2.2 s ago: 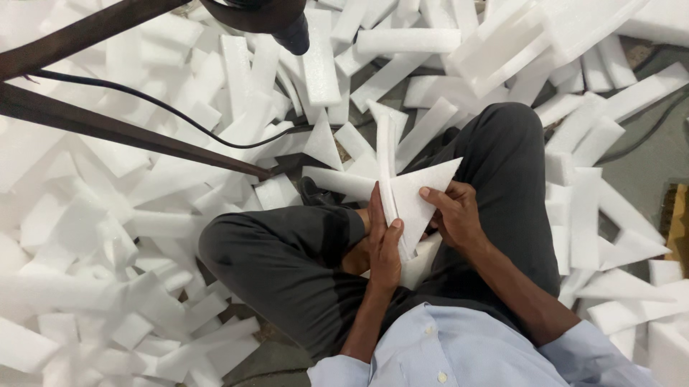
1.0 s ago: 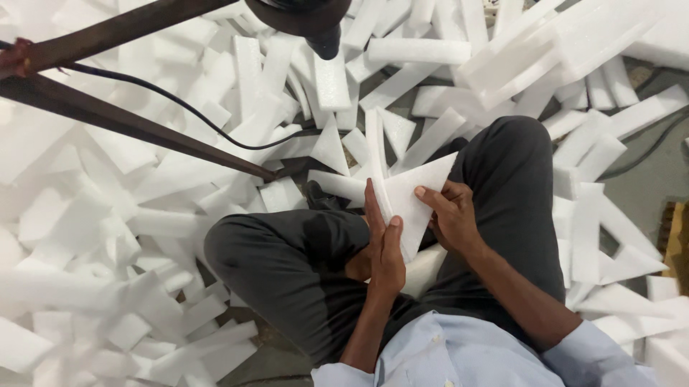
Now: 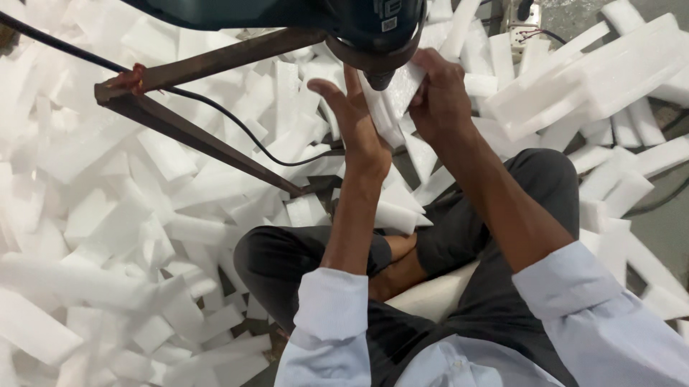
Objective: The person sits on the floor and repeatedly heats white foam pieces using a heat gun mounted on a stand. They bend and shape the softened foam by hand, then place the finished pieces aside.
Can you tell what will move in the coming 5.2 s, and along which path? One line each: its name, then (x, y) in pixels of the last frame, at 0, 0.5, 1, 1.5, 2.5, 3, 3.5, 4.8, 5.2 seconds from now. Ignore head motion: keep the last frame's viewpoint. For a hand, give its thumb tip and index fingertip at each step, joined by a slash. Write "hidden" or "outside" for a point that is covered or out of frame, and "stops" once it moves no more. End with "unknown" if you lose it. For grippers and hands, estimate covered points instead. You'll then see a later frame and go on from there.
long white foam strip: (379, 110) (389, 149) (359, 176) (357, 175) (322, 214) (328, 217) (332, 222) (353, 211) (357, 206)
white foam triangle: (403, 88) (417, 134) (391, 203) (397, 150) (336, 189) (345, 195) (347, 198) (367, 185) (373, 183)
white foam triangle: (398, 193) (398, 193) (398, 193) (398, 193) (398, 193) (390, 214) (390, 230) (396, 236) (398, 236)
left hand: (308, 92)/(355, 46) (373, 148)/(371, 124) (337, 228)/(362, 195) (291, 218)/(345, 177) (338, 246)/(324, 222) (334, 238)/(329, 220) (344, 245)/(333, 222) (366, 239)/(348, 215) (372, 240)/(353, 213)
right hand: (415, 49)/(413, 66) (420, 136)/(415, 144) (395, 200)/(392, 196) (398, 177)/(387, 156) (403, 212)/(403, 197) (399, 216)/(399, 195) (397, 208)/(398, 192) (400, 217)/(394, 220) (394, 217)/(390, 219)

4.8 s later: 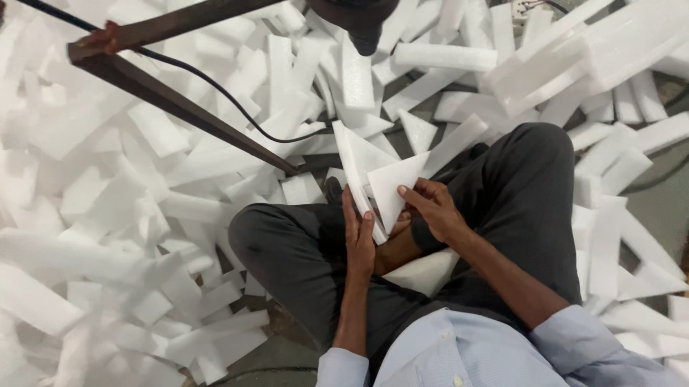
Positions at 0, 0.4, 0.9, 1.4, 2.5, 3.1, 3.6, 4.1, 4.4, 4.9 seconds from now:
long white foam strip: (354, 183) (358, 178) (360, 176) (369, 168) (382, 80) (386, 159) (396, 188) (407, 238) (411, 246) (413, 190)
white foam triangle: (368, 156) (374, 154) (377, 151) (387, 146) hidden (398, 134) (404, 156) (403, 203) (406, 208) (425, 223)
white foam triangle: (393, 187) (392, 188) (393, 186) (408, 177) (436, 26) (434, 147) (447, 176) (462, 217) (465, 224) (487, 156)
left hand: (368, 211)/(349, 188) (373, 212)/(354, 184) (373, 207)/(355, 181) (387, 205)/(367, 177) (318, 74)/(355, 34) (395, 177)/(381, 152) (383, 217)/(387, 180) (382, 216)/(358, 191) (388, 222)/(360, 192) (363, 226)/(389, 196)
right hand: (402, 189)/(396, 192) (396, 188)/(392, 191) (400, 187)/(396, 190) (412, 184)/(407, 185) (420, 26)/(420, 39) (423, 159)/(415, 170) (431, 196)/(424, 198) (449, 241)/(440, 232) (451, 247)/(441, 240) (471, 211)/(470, 205)

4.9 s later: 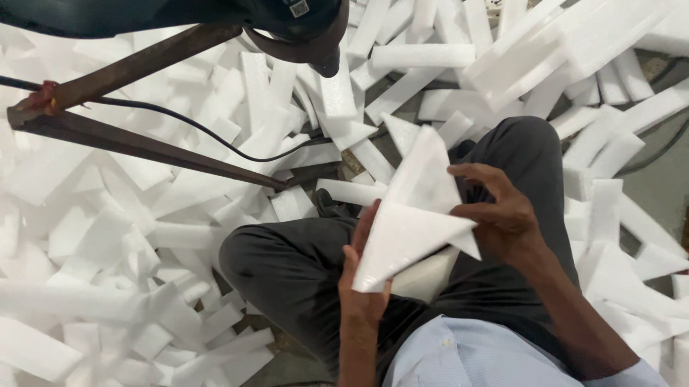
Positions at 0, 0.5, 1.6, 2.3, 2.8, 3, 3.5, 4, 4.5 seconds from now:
long white foam strip: (392, 204) (391, 217) (381, 215) (378, 219) (386, 217) (383, 224) (377, 252) (382, 273) (392, 285)
white foam triangle: (407, 236) (417, 249) (409, 243) (397, 227) (390, 239) (374, 250) (370, 213) (379, 215) hidden
white foam triangle: (433, 185) (428, 193) (428, 203) (422, 203) (412, 210) (413, 219) (420, 238) (422, 248) (423, 256)
left hand: (343, 246)/(370, 211) (388, 262)/(386, 215) (380, 257)/(375, 214) (365, 246)/(368, 217) (366, 238)/(376, 218) (356, 235)/(372, 218) (346, 232)/(321, 200) (381, 240)/(349, 196) (391, 258)/(368, 199)
right hand: (453, 220)/(450, 215) (455, 215)/(447, 205) (457, 205)/(449, 199) (448, 198)/(448, 174) (416, 227)/(425, 196) (436, 236)/(417, 210) (422, 229)/(409, 183) (416, 240)/(402, 192) (412, 249)/(394, 206)

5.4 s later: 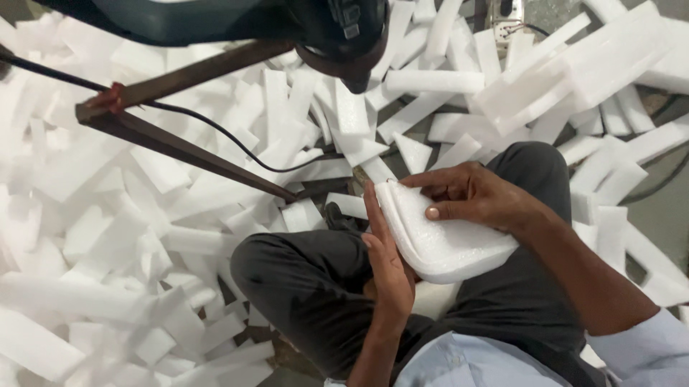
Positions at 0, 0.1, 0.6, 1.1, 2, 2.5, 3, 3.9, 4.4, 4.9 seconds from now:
long white foam strip: (420, 269) (422, 255) (389, 155) (401, 235) (393, 258) (377, 258) (405, 286) (414, 276) (396, 168) (392, 197)
white foam triangle: hidden hidden hidden hidden hidden (413, 252) (445, 270) (448, 250) (428, 134) (413, 167)
white foam triangle: (444, 236) (443, 221) (410, 119) (421, 204) (418, 226) (395, 213) (405, 229) hidden hidden hidden
left hand: (358, 235)/(370, 185) (348, 219)/(366, 168) (298, 109)/(333, 65) (368, 176)/(367, 155) (359, 252)/(388, 233) (392, 261)/(366, 223) (416, 265)/(393, 215) (351, 255)/(377, 200) (300, 142)/(348, 92) (350, 154)/(359, 122)
right hand: (426, 218)/(404, 185) (422, 199)/(398, 166) (385, 88)/(369, 73) (393, 186)/(383, 158) (428, 262)/(412, 249) (449, 242)/(441, 205) (440, 253)/(427, 206) (432, 232)/(407, 199) (405, 107)/(383, 86) (394, 149)/(381, 128)

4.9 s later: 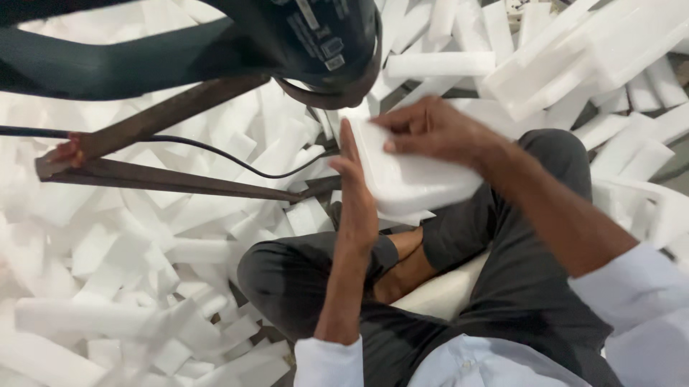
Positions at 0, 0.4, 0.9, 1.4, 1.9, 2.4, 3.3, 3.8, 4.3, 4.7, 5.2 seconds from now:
long white foam strip: (385, 204) (405, 264) (403, 268) (389, 180) (397, 264) (431, 297) (326, 174) (372, 253) (439, 263) hidden hidden
white foam triangle: (407, 170) (432, 237) (439, 265) (426, 161) (427, 242) (435, 298) (347, 178) (375, 248) (443, 261) hidden hidden
white foam triangle: hidden hidden (429, 216) (436, 230) (444, 246) (453, 263) (325, 149) hidden hidden hidden hidden
left hand: (332, 168)/(346, 122) (399, 217)/(375, 183) (394, 248)/(374, 205) (365, 153)/(358, 118) (362, 205)/(369, 171) (373, 275)/(376, 261) (300, 208)/(287, 178) (326, 248)/(339, 237) (329, 231)/(353, 238) (356, 251)/(359, 259) (396, 253)/(391, 255)
right hand: (386, 149)/(371, 125) (415, 217)/(401, 189) (439, 251)/(420, 214) (422, 137)/(396, 94) (429, 222)/(395, 190) (543, 307)/(486, 244) (374, 155)/(361, 79) (415, 223)/(399, 208) (468, 248)/(455, 227) (654, 169)/outside (625, 290)/(668, 270)

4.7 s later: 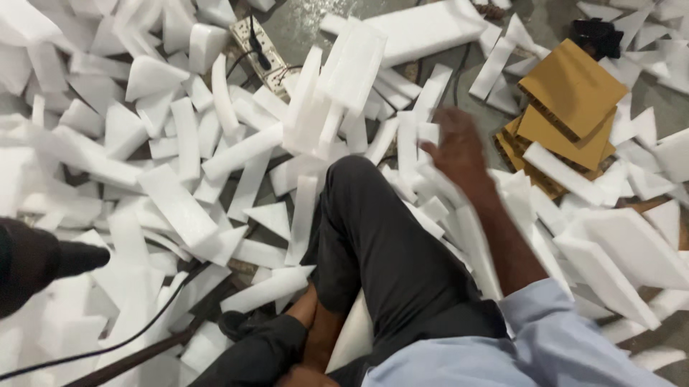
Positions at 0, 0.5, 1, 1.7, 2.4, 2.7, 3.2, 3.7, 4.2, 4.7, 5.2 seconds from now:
white foam strip with two attached triangles: (448, 167) (448, 167) (497, 162) (305, 268) (274, 300) (272, 302) (269, 299) (231, 270) (184, 220) (234, 242) (294, 278)
left hand: (287, 341)/(298, 345) (316, 318)/(319, 322) (355, 304)/(341, 268) (305, 343)/(285, 307) (275, 350)/(230, 323) (277, 353)/(228, 326) outside/(228, 323) (165, 373)/(183, 289) (74, 291)/(114, 220) (198, 316)/(213, 264) (274, 299)/(270, 280)
right hand: (420, 147)/(435, 118) (487, 225)/(497, 194) (523, 175)/(525, 162) (322, 238)/(308, 197) (306, 300)/(299, 285) (305, 311)/(290, 288) (294, 308)/(280, 283) (246, 271)/(232, 246) (154, 205)/(146, 184) (237, 261)/(221, 236) (312, 281)/(284, 268)

